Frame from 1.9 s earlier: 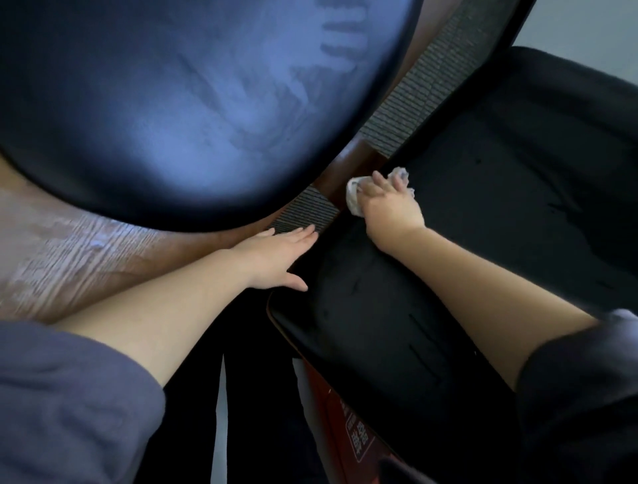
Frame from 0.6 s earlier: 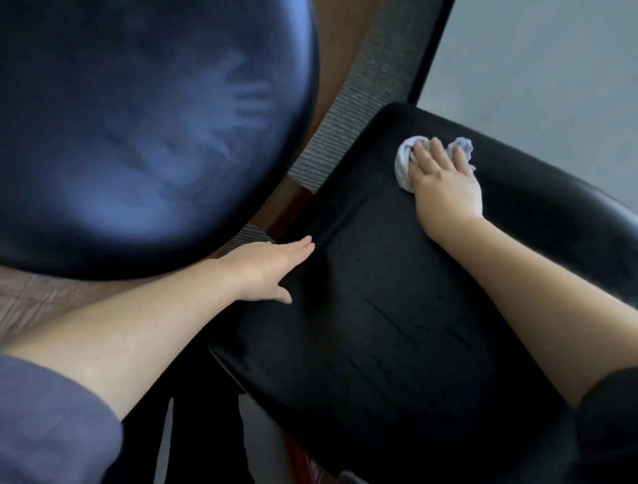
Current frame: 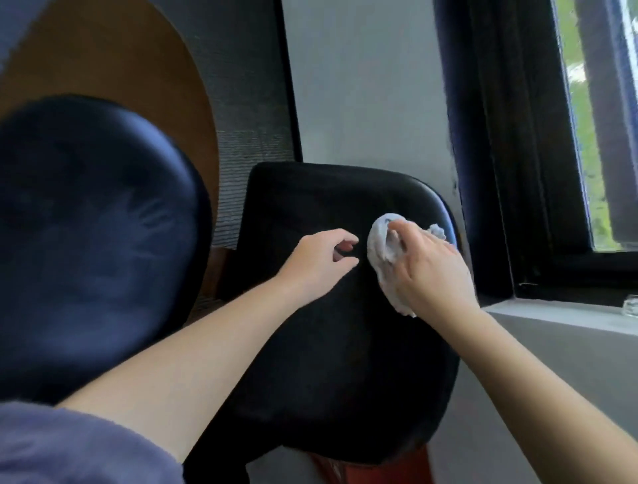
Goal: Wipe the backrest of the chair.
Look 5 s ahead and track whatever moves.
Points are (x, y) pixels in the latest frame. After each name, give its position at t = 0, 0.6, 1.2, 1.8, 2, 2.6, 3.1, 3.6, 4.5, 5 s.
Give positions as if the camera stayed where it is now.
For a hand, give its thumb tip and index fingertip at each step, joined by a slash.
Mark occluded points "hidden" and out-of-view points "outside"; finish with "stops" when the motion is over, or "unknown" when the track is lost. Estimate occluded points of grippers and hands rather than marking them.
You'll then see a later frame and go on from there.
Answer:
light grey cleaning cloth: (394, 257) (415, 241) (362, 240) (382, 280) (373, 340) (342, 375) (367, 260) (337, 239) (270, 214) (305, 222)
left hand: (355, 260)/(359, 240) (412, 246)/(423, 226) (356, 237)/(362, 239) (374, 274)/(390, 269) (368, 338)/(382, 344) (338, 391)/(351, 401) (366, 268)/(373, 269) (337, 254)/(344, 245) (266, 214)/(271, 211) (295, 232)/(301, 231)
right hand: (400, 251)/(394, 237) (453, 260)/(446, 230) (413, 278)/(441, 246) (429, 324)/(440, 289) (435, 333)/(440, 300) (416, 348)/(429, 315) (390, 260)/(413, 226) stops

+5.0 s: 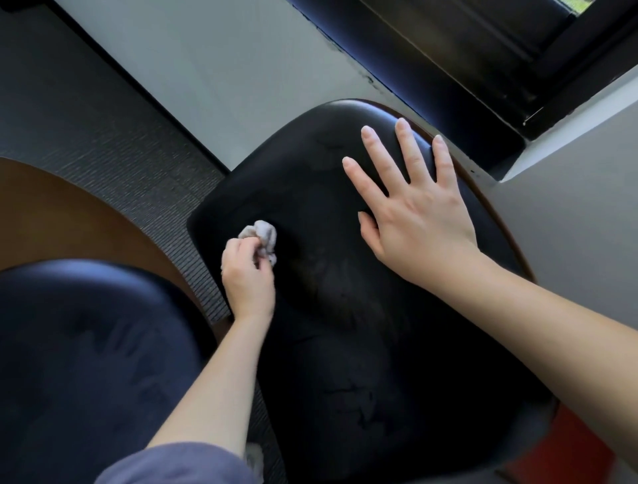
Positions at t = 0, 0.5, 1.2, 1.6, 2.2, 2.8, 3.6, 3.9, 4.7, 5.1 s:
light grey cleaning cloth: (260, 239) (231, 270) (260, 267) (228, 291) (331, 277) (328, 289) (366, 324) (335, 337) (321, 396) (339, 361)
left hand: (258, 257)/(263, 250) (238, 280)/(240, 277) (262, 284)/(260, 270) (233, 298)/(237, 298) (323, 299)/(334, 291) (328, 315)/(335, 299) (361, 352)/(375, 344) (330, 363)/(340, 352) (314, 417)/(324, 410) (331, 385)/(339, 380)
right hand: (363, 209)/(357, 155) (363, 207)/(357, 155) (361, 207)/(354, 154) (363, 206)/(356, 154) (364, 207)/(357, 155) (364, 206)/(357, 154) (423, 299)/(413, 251) (427, 299)/(413, 253) (413, 386)/(434, 325) (352, 404)/(358, 343)

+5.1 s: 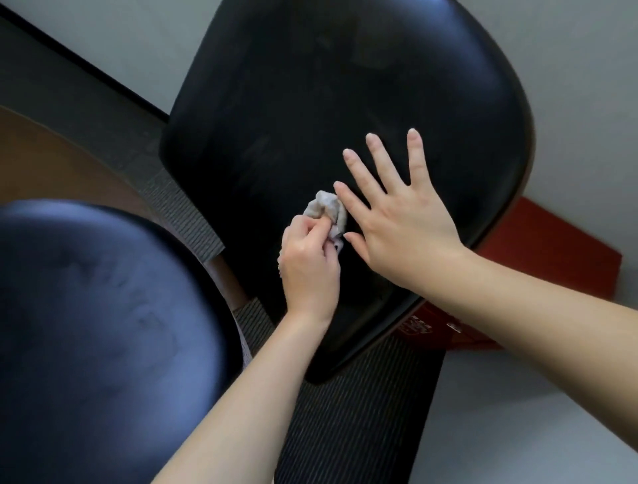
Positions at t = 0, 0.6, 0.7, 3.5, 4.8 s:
light grey cleaning cloth: (325, 216) (280, 236) (282, 251) (332, 268) hidden
left hand: (321, 242)/(328, 236) (274, 254)/(283, 250) (276, 256)/(289, 251) (281, 362)/(283, 325) (235, 359)/(201, 322)
right hand: (341, 232)/(336, 173) (352, 223)/(349, 178) (355, 224)/(349, 189) (326, 299)/(338, 286) unknown

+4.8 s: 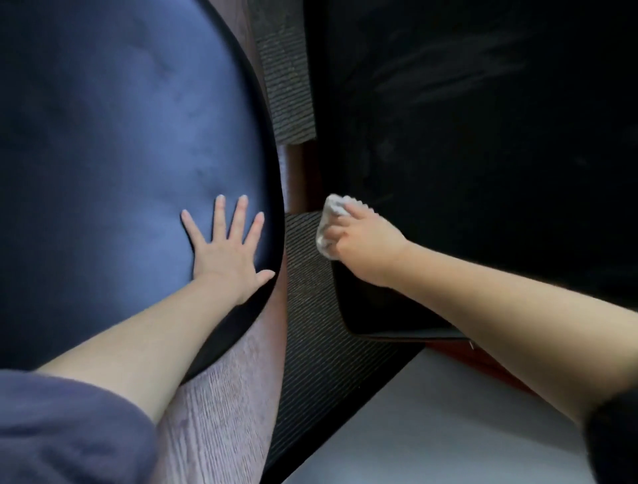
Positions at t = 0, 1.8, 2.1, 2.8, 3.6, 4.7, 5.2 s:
light grey cleaning cloth: hidden (325, 28) (335, 108) (338, 217) (361, 153) outside outside
left hand: (277, 264)/(258, 208) (257, 237)/(248, 168) (250, 234)/(247, 167) (258, 244)/(240, 180) (285, 256)/(253, 206) (411, 164)/(370, 90) (429, 161)/(410, 74)

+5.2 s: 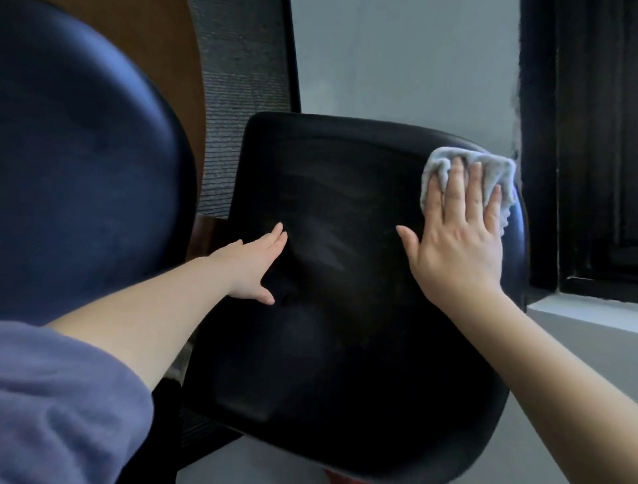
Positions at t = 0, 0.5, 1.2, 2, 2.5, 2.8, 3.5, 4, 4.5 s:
light grey cleaning cloth: (469, 185) (346, 180) (279, 182) (350, 226) (262, 211) (356, 246) (218, 297) (232, 306) (247, 336)
left hand: (274, 299)/(289, 229) (262, 297)/(260, 228) (260, 303)/(247, 242) (260, 337)/(254, 275) (248, 334)/(240, 278) (251, 350)/(247, 300) (201, 381)/(206, 338) (181, 404)/(201, 359) (204, 443)/(203, 353)
right hand: (404, 220)/(447, 167) (307, 219)/(325, 166) (254, 220)/(261, 177) (305, 262)/(332, 212) (241, 250)/(247, 212) (325, 290)/(337, 246) (222, 328)/(224, 318) (234, 332)/(238, 324) (224, 383)/(238, 353)

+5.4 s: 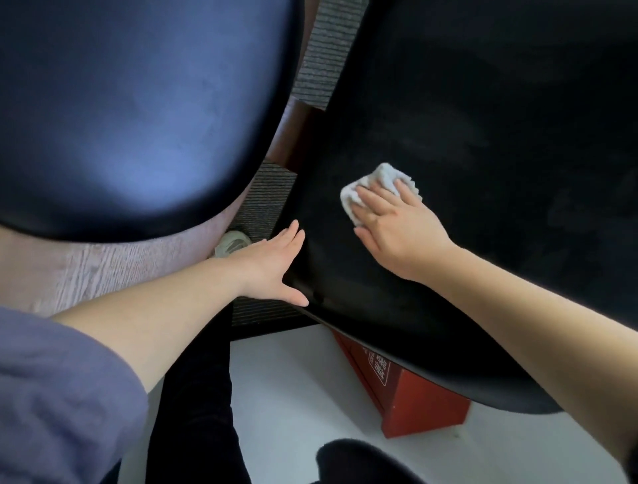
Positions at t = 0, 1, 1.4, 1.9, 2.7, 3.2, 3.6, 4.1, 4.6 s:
light grey cleaning cloth: (379, 192) (573, 246) (542, 243) (480, 249) (401, 255) (409, 263) (430, 238) (459, 204) (500, 173)
left hand: (309, 302)/(304, 225) (549, 265)/(536, 222) (524, 273)/(552, 226) unknown
right hand: (362, 226)/(368, 209) (634, 269)/(625, 224) outside outside outside (586, 277)/outside (588, 278)/outside (582, 275)/outside (588, 285)/outside

